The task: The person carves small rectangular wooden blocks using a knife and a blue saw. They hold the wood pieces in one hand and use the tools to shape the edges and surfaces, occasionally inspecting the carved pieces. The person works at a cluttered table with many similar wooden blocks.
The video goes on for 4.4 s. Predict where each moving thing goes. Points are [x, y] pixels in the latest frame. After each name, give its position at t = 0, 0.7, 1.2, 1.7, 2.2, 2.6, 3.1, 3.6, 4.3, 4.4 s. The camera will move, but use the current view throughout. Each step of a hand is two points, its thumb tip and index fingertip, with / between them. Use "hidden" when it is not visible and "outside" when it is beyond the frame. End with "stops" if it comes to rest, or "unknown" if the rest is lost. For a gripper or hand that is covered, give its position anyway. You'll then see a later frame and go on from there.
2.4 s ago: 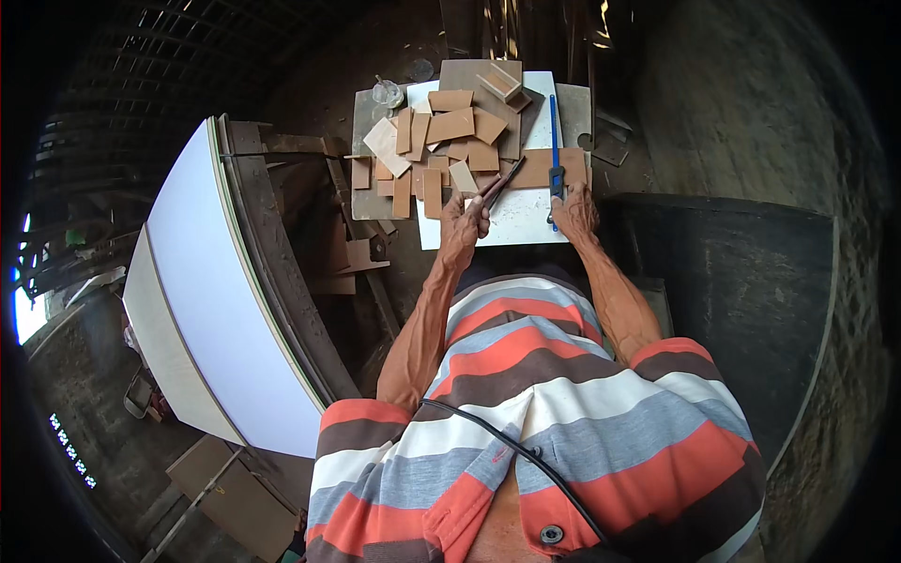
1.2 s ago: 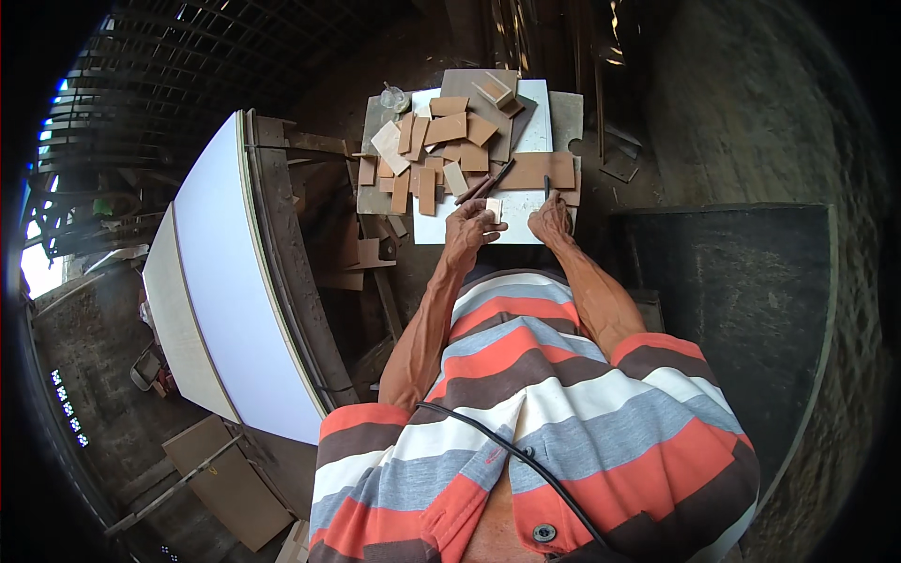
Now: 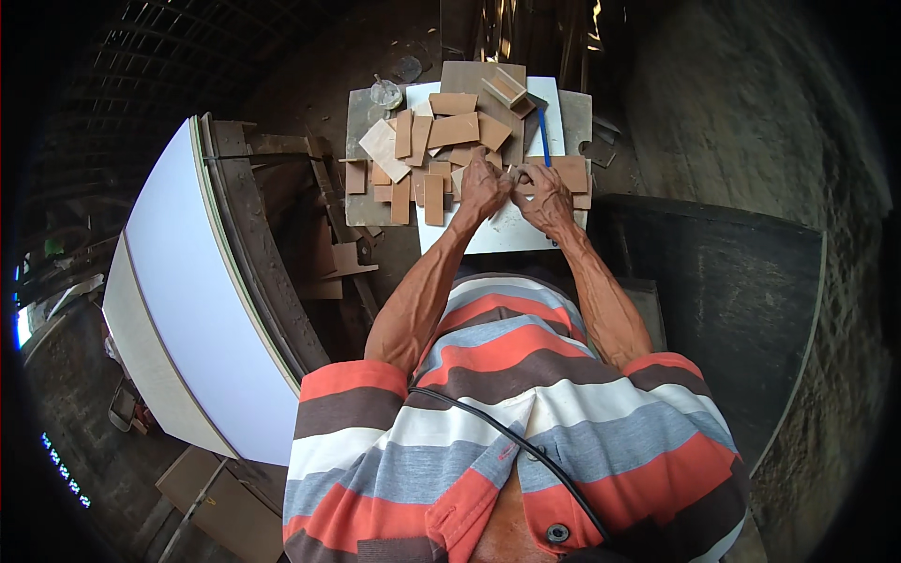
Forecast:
small pale wooden block: [510, 173] [534, 110] [535, 107] [537, 106] [536, 108] [533, 109] [530, 110] [528, 110] [514, 171] [513, 175]
left hand: [507, 175]/[486, 150] [445, 232]/[437, 224] [437, 232]/[432, 227] [436, 240]/[432, 235] [433, 244]/[430, 238] [430, 245]/[427, 241] [429, 248]/[425, 243] [427, 249]/[423, 243] [519, 176]/[519, 178] [518, 178]/[519, 181]
right hand: [514, 191]/[523, 170] [525, 120]/[542, 108] [525, 117]/[544, 105] [528, 117]/[545, 104] [525, 118]/[547, 106] [522, 119]/[542, 106] [521, 121]/[541, 106] [520, 119]/[539, 105] [517, 188]/[527, 168] [516, 193]/[525, 173]

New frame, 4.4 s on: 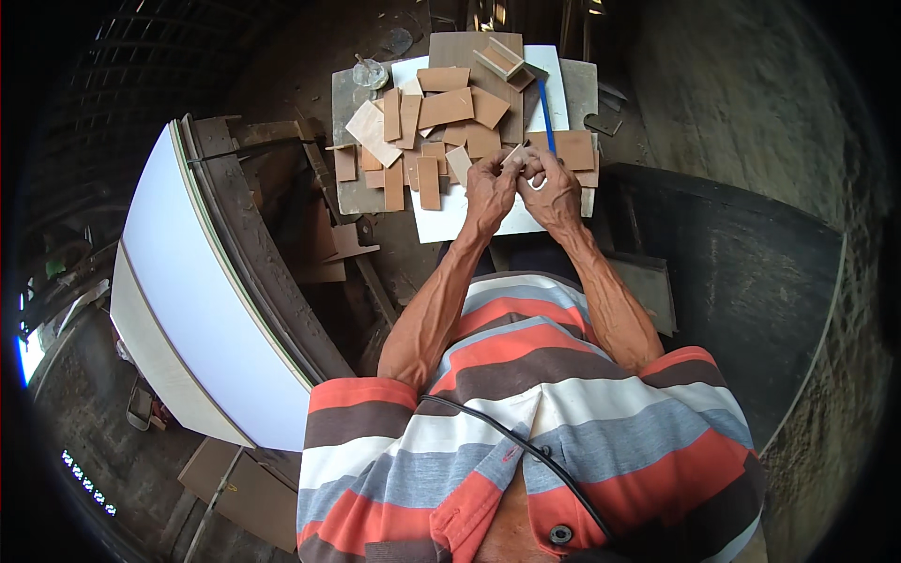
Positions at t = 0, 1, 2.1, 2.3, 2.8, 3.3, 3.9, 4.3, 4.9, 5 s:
small pale wooden block: [512, 155] [474, 222] [428, 214] [437, 186] [526, 156] [561, 165] [561, 168] [543, 153] [554, 171] [557, 174]
maroon sandpaper roll: hidden [482, 184] [474, 188] [471, 220] [592, 179] [598, 173] [588, 167] [577, 186] [587, 194] [583, 181]
left hand: [517, 159]/[519, 161] [476, 226]/[474, 223] [419, 216]/[430, 212] [428, 191]/[436, 190] [514, 154]/[520, 162] [565, 157]/[562, 172] [565, 165]/[560, 178] [530, 149]/[535, 161] [568, 188]/[567, 186] [567, 189]/[568, 187]
right hand: [516, 175]/[525, 152] [502, 175]/[489, 172] [489, 182]/[488, 174] [483, 213]/[484, 203] [592, 194]/[592, 169] [610, 195]/[603, 163] [585, 191]/[575, 145] [585, 209]/[570, 166] [598, 213]/[579, 170] [601, 207]/[577, 166]

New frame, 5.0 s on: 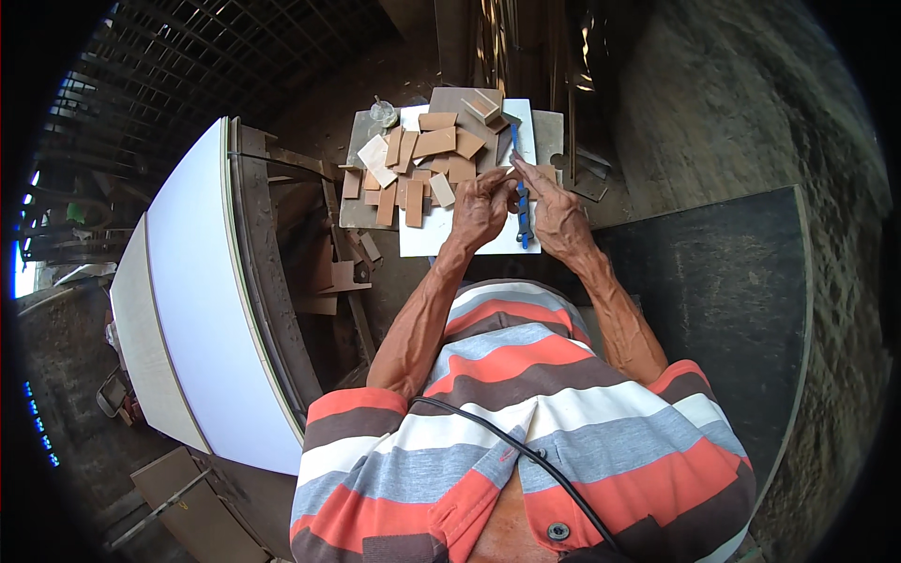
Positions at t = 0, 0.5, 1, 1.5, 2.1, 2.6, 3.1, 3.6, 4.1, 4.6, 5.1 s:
small pale wooden block: [505, 172] [519, 166] [521, 166] [512, 161] [466, 144] [477, 160] [482, 158] [490, 159] [473, 166] [481, 168] [473, 160]
maroon sandpaper roll: [521, 167] [531, 169] [535, 159] [521, 152] [515, 163] [487, 158] [484, 156] [501, 159] [501, 162] [499, 154] [481, 157]
left hand: [513, 183]/[516, 185] [523, 176]/[521, 184] [516, 159]/[519, 170] [513, 158]/[511, 166] [473, 143]/[479, 154] [479, 173]/[475, 174] [482, 177]/[476, 175] [485, 172]/[477, 174] [469, 162]/[474, 180] [479, 175]/[472, 188] [481, 171]/[478, 183]
right hand: [546, 201]/[523, 166] [545, 200]/[531, 158] [539, 195]/[537, 144] [533, 180]/[516, 141] [524, 187]/[513, 145] [502, 189]/[491, 140] [494, 180]/[484, 141] [510, 182]/[503, 145] [510, 194]/[503, 146] [516, 186]/[499, 144] [505, 189]/[482, 150]

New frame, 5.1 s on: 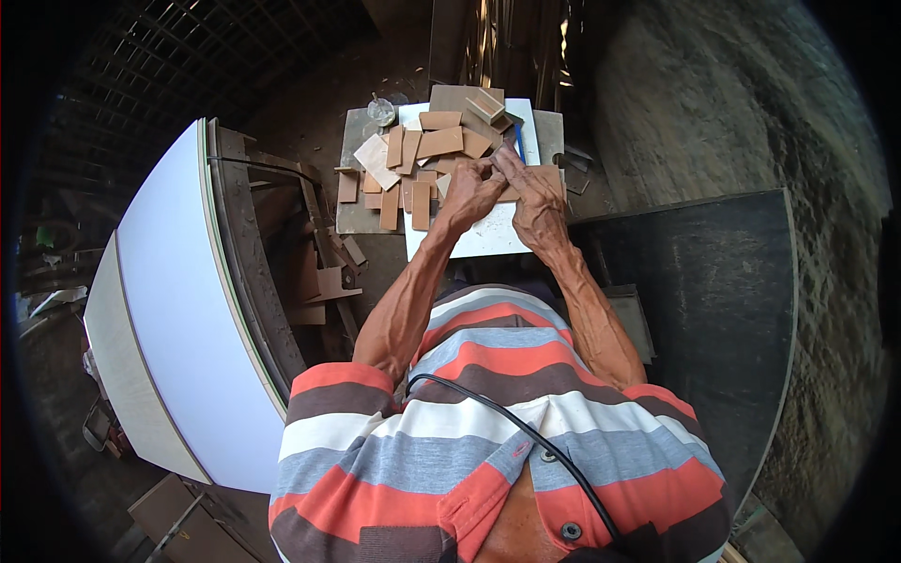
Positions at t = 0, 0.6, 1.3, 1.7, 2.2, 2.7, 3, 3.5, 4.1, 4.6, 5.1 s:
small pale wooden block: [494, 163] [497, 182] [501, 179] [502, 179] [463, 195] [460, 196] [490, 171] [497, 154] [504, 126] [502, 126] [504, 153]
maroon sandpaper roll: [505, 160] [528, 166] [528, 173] [512, 171] [500, 179] [477, 183] [481, 170] stops
left hand: [504, 174]/[499, 186] [500, 188]/[498, 197] [493, 184]/[491, 183] [486, 193]/[491, 183] [471, 200]/[470, 195] [458, 192]/[455, 190] [480, 174]/[467, 160] [490, 160]/[464, 148] [469, 220]/[453, 210] [458, 227]/[446, 216] [482, 197]/[476, 196]
right hand: [527, 192]/[507, 153] [541, 200]/[521, 162] [537, 206]/[521, 166] [523, 207]/[502, 167] [511, 190]/[501, 173] [500, 180]/[497, 163] [492, 183]/[501, 165] [494, 164]/[502, 149] [498, 135]/[510, 121] [496, 135]/[508, 120] [506, 161]/[506, 149]

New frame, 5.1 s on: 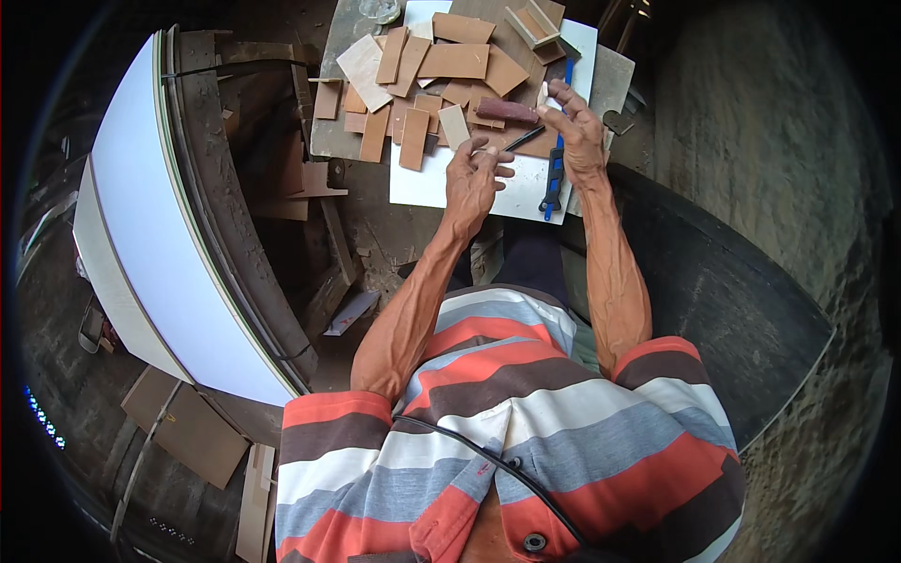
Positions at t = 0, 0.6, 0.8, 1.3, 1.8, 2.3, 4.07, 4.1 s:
blue hand saw: [559, 146] [559, 146] [580, 171] [629, 245] [618, 297] [626, 314] [648, 296] [646, 295]
small pale wooden block: [543, 96] [540, 153] [538, 150] [544, 176] [551, 189] [561, 180] [575, 183] [575, 183]
left hand: [498, 150]/[491, 140] [535, 158]/[536, 147] [534, 156]/[534, 144] [547, 177]/[545, 176] [552, 190]/[547, 192] [558, 181]/[551, 173] [575, 187]/[569, 178] [574, 187]/[568, 178]
right hand: [544, 111]/[548, 90] [551, 184]/[576, 181] [545, 180]/[567, 178] [578, 230]/[582, 221] [558, 272]/[556, 262] [557, 277]/[561, 260] [559, 268]/[578, 244] [558, 268]/[576, 244]

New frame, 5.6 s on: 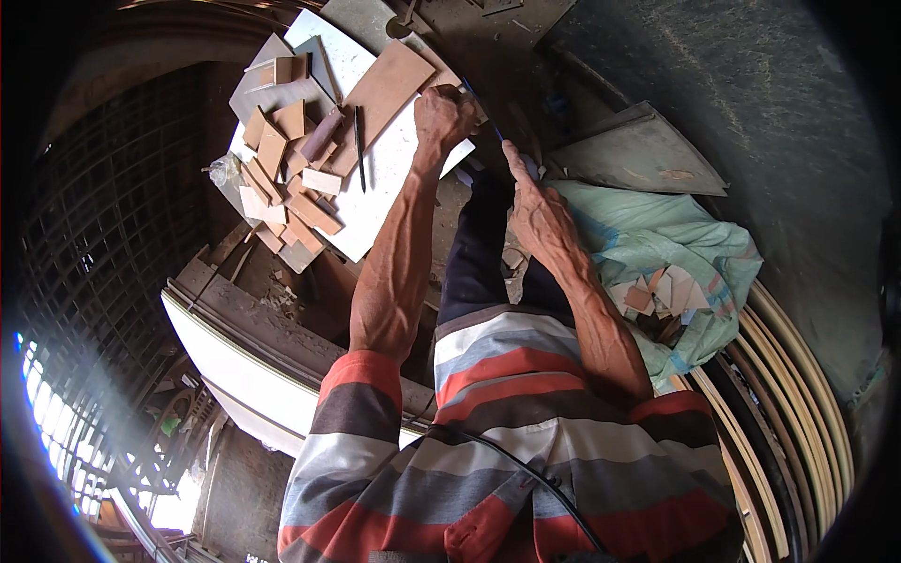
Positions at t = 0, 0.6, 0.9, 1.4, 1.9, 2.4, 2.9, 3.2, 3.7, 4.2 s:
blue hand saw: [497, 134] [491, 134] [493, 131] [488, 122] [493, 126] [492, 121] [493, 120] [491, 117] [486, 111] [484, 102]
right hand: [521, 197]/[512, 145] [520, 203]/[506, 145] [519, 203]/[506, 141] [512, 189]/[500, 133] [520, 196]/[505, 133] [527, 187]/[508, 127] [522, 179]/[505, 122] [519, 174]/[503, 120] [515, 175]/[503, 120] [514, 159]/[500, 111]

